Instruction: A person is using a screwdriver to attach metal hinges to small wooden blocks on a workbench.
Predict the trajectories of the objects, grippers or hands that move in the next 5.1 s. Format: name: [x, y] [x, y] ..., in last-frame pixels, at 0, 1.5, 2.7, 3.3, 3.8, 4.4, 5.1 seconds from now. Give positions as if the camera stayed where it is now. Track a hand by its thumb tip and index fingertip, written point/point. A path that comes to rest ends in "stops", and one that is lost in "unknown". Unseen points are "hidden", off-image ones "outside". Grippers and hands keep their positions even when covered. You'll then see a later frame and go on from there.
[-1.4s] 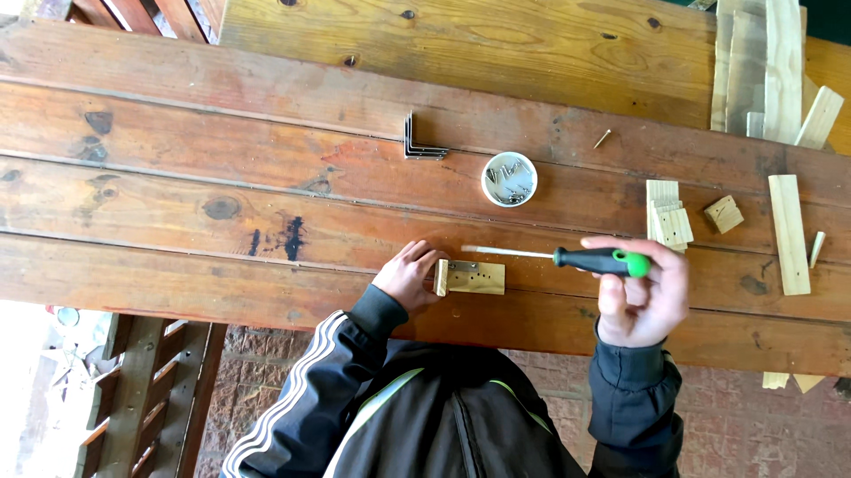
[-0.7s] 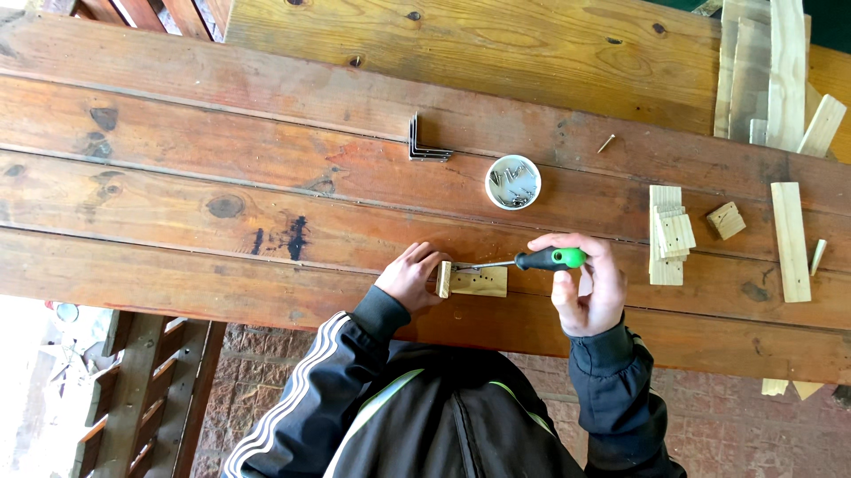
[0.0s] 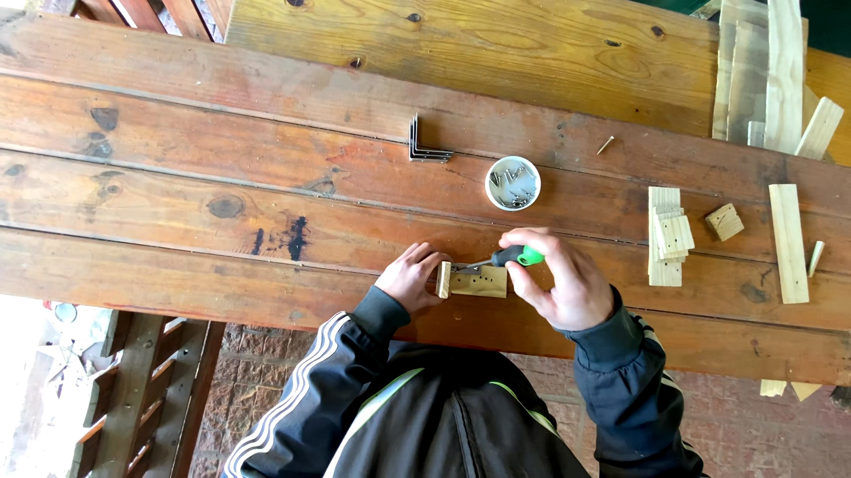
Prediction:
green and black screwdriver: [503, 258] [520, 250] [511, 253] [490, 252] [492, 275] [476, 280] [502, 278]
right hand: [509, 268]/[505, 239] [536, 253]/[536, 222] [524, 257]/[523, 225] [486, 265]/[503, 237] [504, 289]/[487, 258] [477, 286]/[462, 262] [462, 280]/[512, 270]

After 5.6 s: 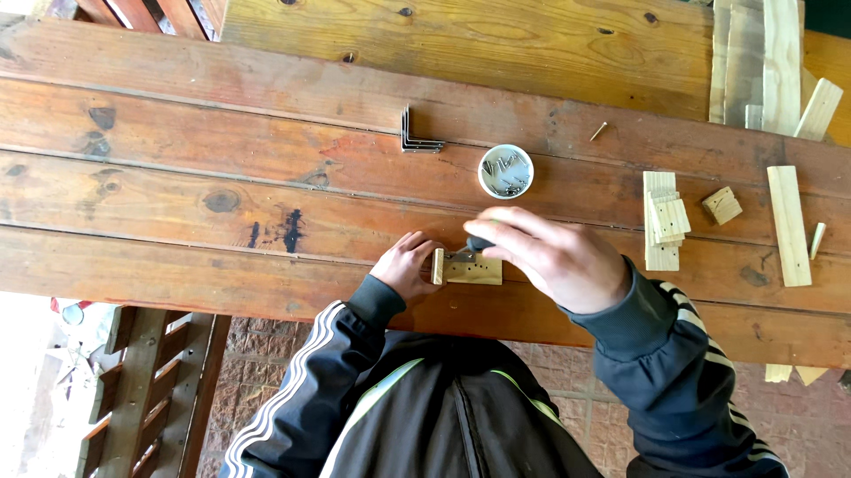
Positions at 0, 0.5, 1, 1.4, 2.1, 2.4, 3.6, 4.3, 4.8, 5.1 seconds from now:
green and black screwdriver: [473, 244] [504, 239] [552, 246] stops
L-shaped wooden assembly with bracket: [464, 268] [465, 269] [464, 268] [467, 267] [466, 271] [453, 255] [278, 101] [279, 101] [292, 100] [292, 100]
left hand: [440, 287]/[444, 247] [440, 289]/[444, 248] [447, 292]/[448, 249] [447, 290]/[453, 249] [448, 290]/[450, 251] [436, 284]/[424, 223] [278, 111]/[247, 78] [272, 109]/[251, 92] [308, 127]/[288, 109] [420, 160]/[411, 129]
right hand: [487, 253]/[471, 233] [484, 241]/[531, 233] [581, 262]/[594, 245] [536, 265]/[543, 244] [470, 285]/[474, 255] [455, 276]/[457, 247] [302, 119]/[295, 105] [308, 121]/[304, 107] [426, 113]/[425, 94] [451, 159]/[448, 142]

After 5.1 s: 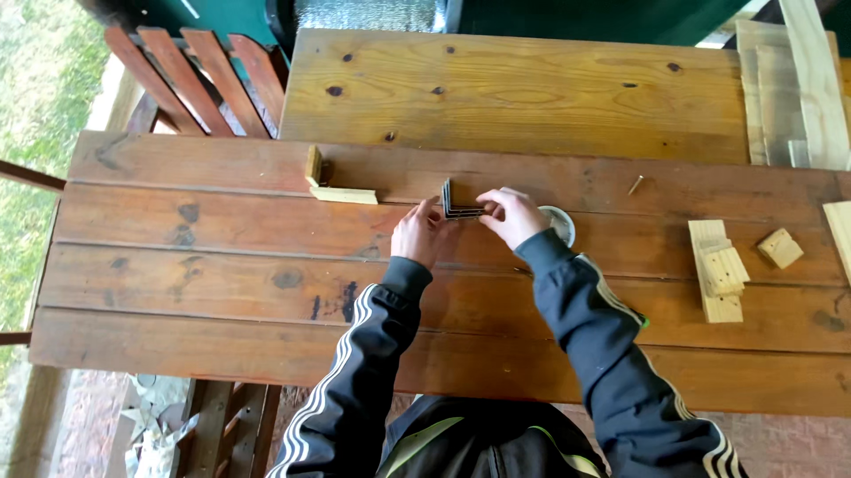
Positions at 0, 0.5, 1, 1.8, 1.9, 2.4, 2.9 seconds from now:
metal angle bracket: [452, 215] [451, 203] [446, 214] [512, 325] [515, 331] [523, 327] [526, 328]
small wooden block with holes: [726, 268] [726, 268] [732, 265] [528, 318] stops
left hand: [451, 228]/[441, 200] [457, 213]/[448, 190] [446, 213]/[435, 198] [494, 328]/[492, 315] [501, 333]/[499, 318] [509, 334]/[510, 318] [517, 332]/[524, 308]
right hand: [480, 223]/[476, 209] [600, 307]/[599, 300] [713, 278]/[764, 248] [531, 340]/[532, 303] [534, 335]/[535, 312] [539, 338]/[539, 325] [542, 344]/[543, 308]

